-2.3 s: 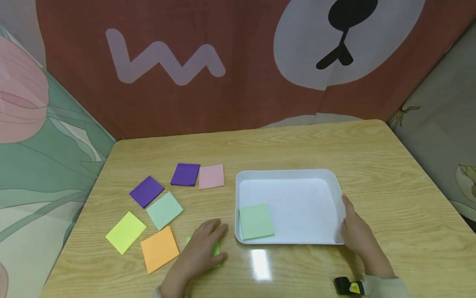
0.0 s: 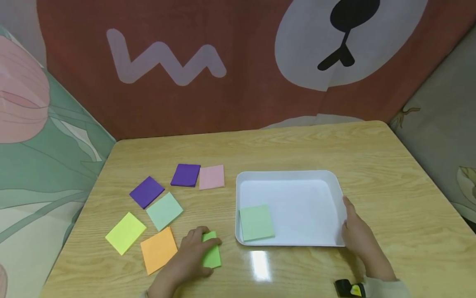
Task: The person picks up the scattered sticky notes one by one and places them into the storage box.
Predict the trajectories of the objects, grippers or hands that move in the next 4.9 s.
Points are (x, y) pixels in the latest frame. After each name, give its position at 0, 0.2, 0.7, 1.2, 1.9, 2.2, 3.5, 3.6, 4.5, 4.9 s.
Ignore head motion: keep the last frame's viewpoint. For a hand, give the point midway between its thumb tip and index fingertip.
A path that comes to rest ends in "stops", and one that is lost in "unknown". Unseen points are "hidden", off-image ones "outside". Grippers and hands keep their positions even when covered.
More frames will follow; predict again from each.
bright green sticky note pad: (204, 251) (204, 250) (205, 247) (207, 242) (220, 232) (227, 229) (244, 225) (245, 225) (251, 223) (252, 223)
left hand: (220, 258) (219, 257) (219, 255) (219, 248) (233, 238) (241, 237) (259, 234) (259, 234) (264, 233) (265, 233)

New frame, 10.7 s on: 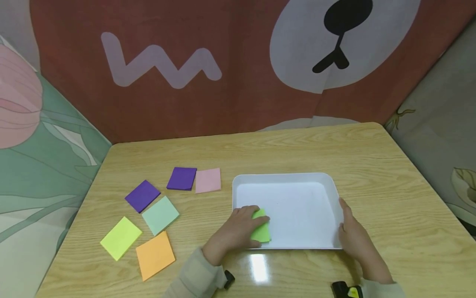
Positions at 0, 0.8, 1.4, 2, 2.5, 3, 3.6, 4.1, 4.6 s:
left hand: (268, 233) (261, 231) (245, 225) (233, 222) (224, 223) (216, 226) (204, 230) (199, 234) (192, 238)

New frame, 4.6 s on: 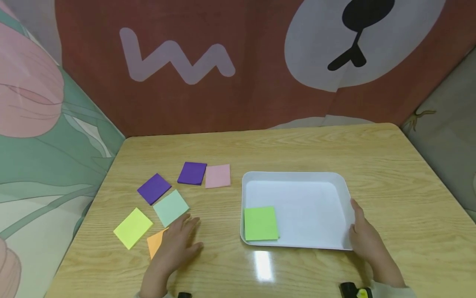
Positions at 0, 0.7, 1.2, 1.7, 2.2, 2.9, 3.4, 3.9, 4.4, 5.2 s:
orange sticky note pad: (166, 247) (166, 247) (166, 247) (166, 247) (165, 245) (166, 245) (168, 245) (170, 246) (171, 246) (180, 240)
left hand: (201, 232) (197, 233) (192, 236) (186, 239) (179, 241) (178, 244) (182, 242) (185, 246) (185, 249) (195, 244)

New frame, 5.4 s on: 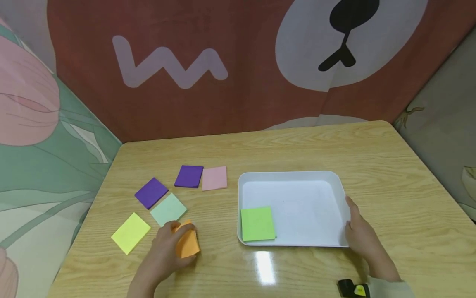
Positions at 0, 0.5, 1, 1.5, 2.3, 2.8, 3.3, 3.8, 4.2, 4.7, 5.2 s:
orange sticky note pad: (182, 240) (191, 234) (197, 232) (206, 229) (212, 226) (216, 225) (222, 224) (225, 223) (229, 223) (240, 223) (247, 224)
left hand: (196, 244) (206, 238) (212, 236) (220, 234) (227, 231) (232, 230) (237, 229) (239, 229) (244, 229) (256, 229) (264, 230)

